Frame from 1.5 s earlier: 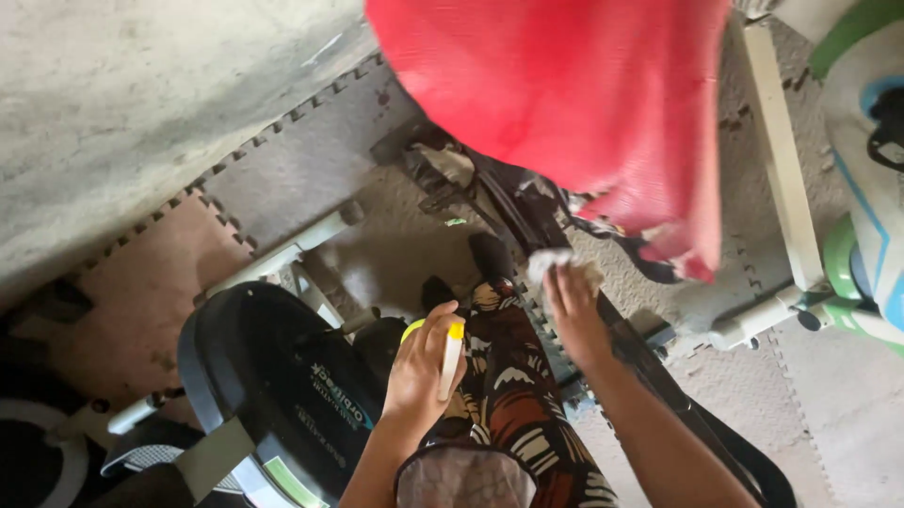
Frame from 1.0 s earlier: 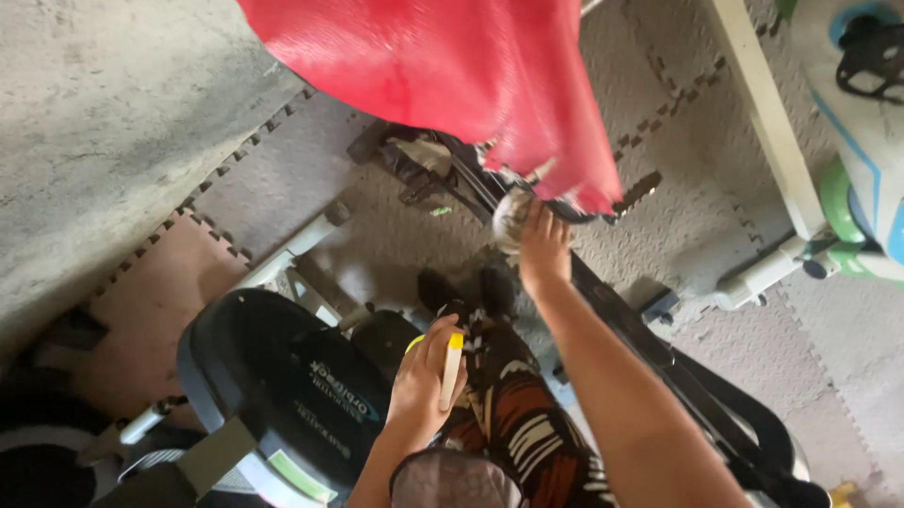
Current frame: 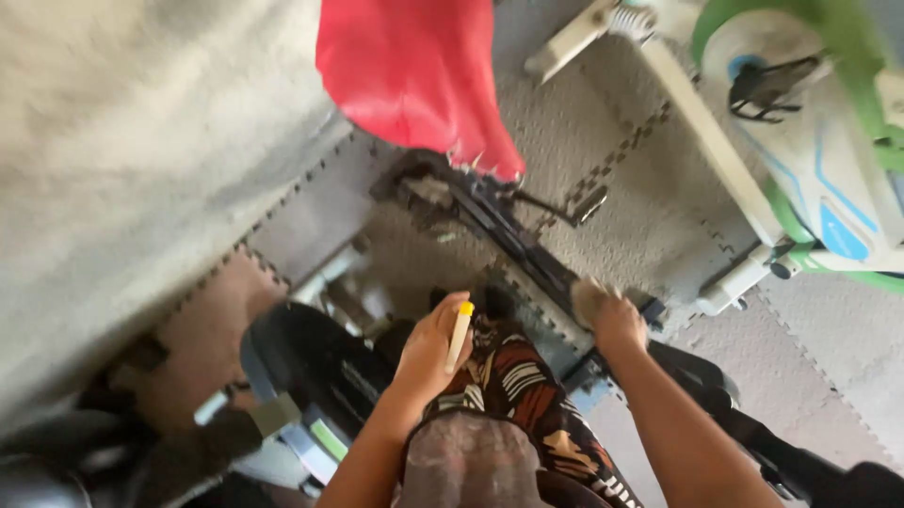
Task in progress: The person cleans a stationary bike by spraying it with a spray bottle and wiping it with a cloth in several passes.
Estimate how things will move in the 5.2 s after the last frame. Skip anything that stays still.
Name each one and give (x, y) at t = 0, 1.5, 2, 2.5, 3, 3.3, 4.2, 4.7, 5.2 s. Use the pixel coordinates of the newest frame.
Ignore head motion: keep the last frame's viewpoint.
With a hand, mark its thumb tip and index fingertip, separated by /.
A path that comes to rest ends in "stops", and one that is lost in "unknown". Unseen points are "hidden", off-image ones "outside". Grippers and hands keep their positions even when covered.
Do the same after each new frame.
yellow spray bottle with white trigger head: (455, 336) (538, 302) (458, 235) (435, 210) (438, 212) (427, 200) (402, 290) (366, 462) outside
dirty whitish cleaning cloth: (589, 301) (621, 289) (462, 148) (496, 113) (388, 24) (438, 66) (472, 150) (332, 418) outside
left hand: (470, 332)/(466, 302) (551, 309)/(561, 272) (466, 220)/(454, 181) (454, 190)/(436, 133) (457, 194)/(440, 135) (451, 182)/(431, 128) (418, 290)/(381, 245) (377, 451)/(343, 423) outside
right hand: (601, 319)/(607, 303) (622, 292)/(631, 286) (469, 163)/(495, 116) (495, 130)/(516, 108) (376, 25)/outside (443, 119)/(432, 49) (486, 206)/(455, 164) (324, 422)/(309, 402) outside

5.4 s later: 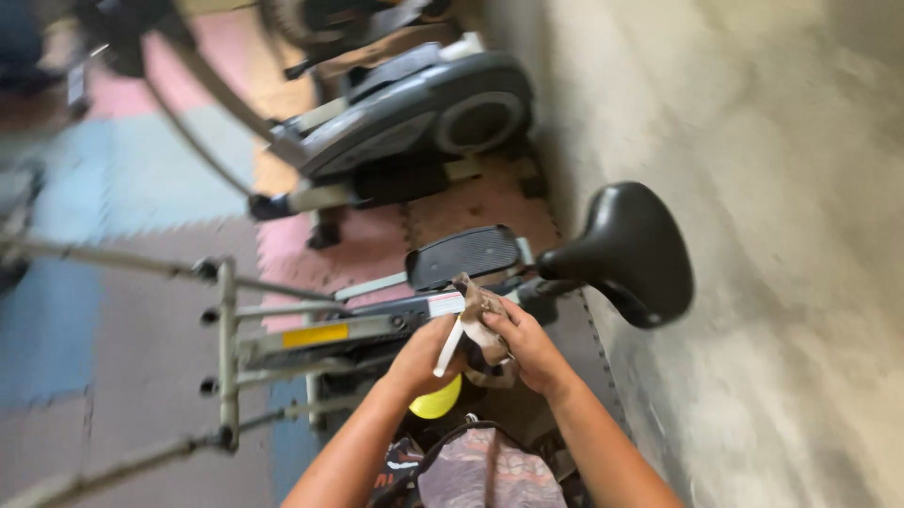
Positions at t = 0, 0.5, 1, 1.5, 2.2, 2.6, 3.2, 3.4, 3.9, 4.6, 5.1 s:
yellow spray bottle with white trigger head: (441, 374) (394, 440) (319, 431) (161, 424) (245, 475) (243, 482) (215, 485) (187, 461) (190, 463) (209, 457) (194, 444)
dirty whitish cleaning cloth: (482, 327) (414, 372) (378, 381) outside outside outside (174, 452) (225, 392) (310, 331) (351, 330) (323, 331)
left hand: (461, 357)/(462, 330) (419, 400)/(409, 360) (331, 419)/(302, 388) (193, 437)/(179, 420) (254, 455)/(218, 422) (240, 466)/(206, 437) (217, 466)/(185, 448) (196, 446)/(140, 427) (207, 452)/(157, 428) (226, 449)/(179, 422) (209, 430)/(152, 418)
right hand: (486, 318)/(474, 301) (407, 357)/(391, 348) (361, 361)/(352, 357) outside outside outside (191, 469)/(163, 451) (245, 377)/(236, 375) (300, 359)/(288, 318) (350, 338)/(341, 322) (349, 347)/(312, 331)

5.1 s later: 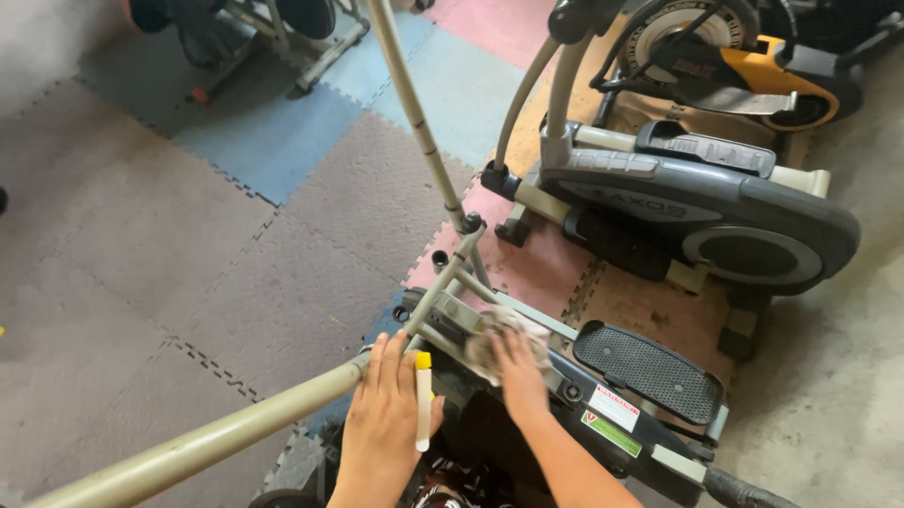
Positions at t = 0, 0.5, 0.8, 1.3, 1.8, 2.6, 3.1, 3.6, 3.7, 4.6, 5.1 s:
yellow spray bottle with white trigger head: (422, 405) (425, 407) (423, 407) (425, 404) (427, 403) (459, 379) (447, 359) (444, 354) (443, 358) (448, 346) (449, 346)
dirty whitish cleaning cloth: (506, 343) (526, 358) (450, 298) (433, 294) (538, 384) (548, 362) (466, 260) (515, 299) (527, 313) (464, 233) (467, 243)
left hand: (438, 401)/(409, 353) (441, 406)/(413, 354) (437, 407)/(412, 355) (437, 400)/(415, 353) (441, 403)/(421, 354) (470, 370)/(450, 332) (458, 354)/(452, 323) (453, 346)/(444, 319) (452, 344)/(442, 318) (453, 352)/(443, 317) (452, 352)/(442, 318)
right hand: (513, 375)/(498, 336) (511, 366)/(518, 331) (455, 305)/(456, 285) (442, 334)/(426, 320) (545, 403)/(537, 390) (547, 387)/(554, 351) (479, 287)/(471, 254) (525, 322)/(514, 304) (531, 319)/(521, 307) (474, 226)/(491, 203) (489, 206)/(491, 215)

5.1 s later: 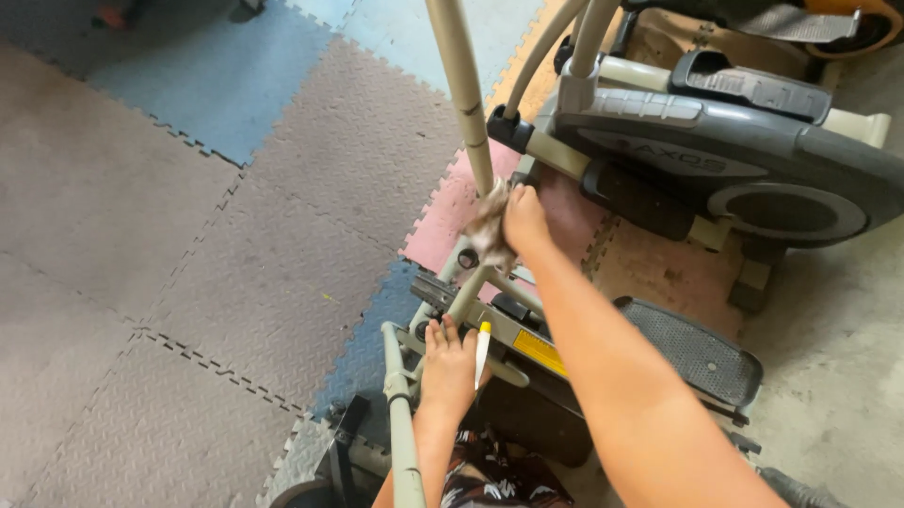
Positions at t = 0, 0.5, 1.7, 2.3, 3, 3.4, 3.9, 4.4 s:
yellow spray bottle with white trigger head: (479, 360) (476, 363) (480, 361) (476, 391) (626, 470) (603, 418) (581, 395) (587, 393)
dirty whitish cleaning cloth: (489, 226) (502, 225) (578, 397) (640, 410) (694, 447) (656, 391) (614, 352) (609, 345)
left hand: (483, 366)/(468, 327) (482, 367)/(468, 327) (485, 372)/(471, 332) (489, 372)/(475, 337) (631, 466)/(627, 439) (603, 416)/(612, 387) (580, 401)/(592, 375) (588, 396)/(597, 371)
right hand: (519, 181)/(517, 189) (526, 198)/(528, 209) (574, 383)/(571, 351) (630, 420)/(628, 377) (710, 457)/(720, 423) (650, 414)/(652, 385) (620, 366)/(615, 355) (613, 361)/(610, 334)

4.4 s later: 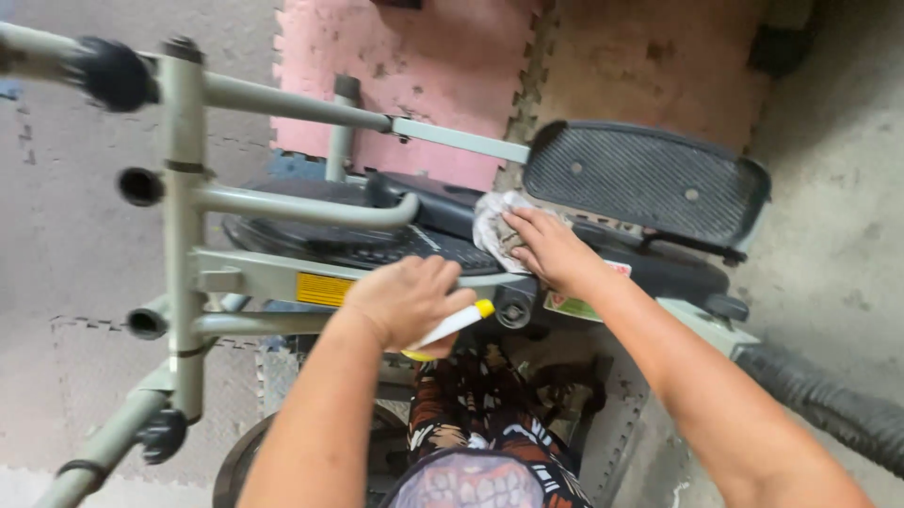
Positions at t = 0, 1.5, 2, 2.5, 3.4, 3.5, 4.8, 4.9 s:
yellow spray bottle with white trigger head: (441, 333) (435, 331) (434, 325) (437, 331) (435, 330) (436, 329) (425, 342) (428, 343)
dirty whitish cleaning cloth: (503, 229) (541, 240) (539, 315) (506, 324) (485, 318) (525, 313) (534, 230) (493, 225)
right hand: (512, 250)/(502, 211) (551, 273)/(530, 234) (547, 344)/(509, 322) (525, 339)/(493, 320) (485, 322)/(464, 311) (542, 341)/(509, 326) (527, 247)/(516, 223) (489, 227)/(481, 205)

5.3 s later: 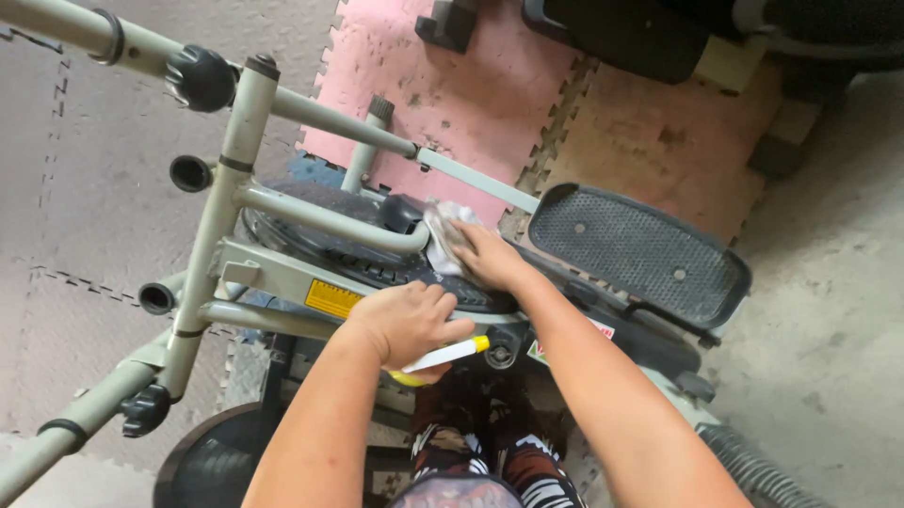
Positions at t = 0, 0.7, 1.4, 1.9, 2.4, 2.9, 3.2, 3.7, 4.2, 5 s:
yellow spray bottle with white trigger head: (428, 363) (441, 350) (415, 370) outside (106, 228) (177, 199) (177, 188) (179, 194) (179, 189) (177, 177)
dirty whitish cleaning cloth: (448, 236) (407, 195) (470, 251) (478, 257) (472, 254) (398, 282) (393, 270) (394, 269) (402, 266) (417, 254)
left hand: (440, 369)/(454, 327) (448, 367)/(464, 322) (423, 374)/(428, 340) outside (144, 227)/(112, 217) (218, 202)/(186, 202) (203, 192)/(175, 193) (203, 195)/(178, 193) (204, 191)/(180, 194) (203, 187)/(183, 188)
right hand: (462, 249)/(459, 222) (418, 203)/(411, 198) (479, 248)/(472, 240) (479, 248)/(470, 248) (476, 247)/(466, 250) (395, 266)/(381, 252) (395, 263)/(396, 245) (403, 263)/(400, 256) (399, 263)/(398, 261) (416, 263)/(420, 264)

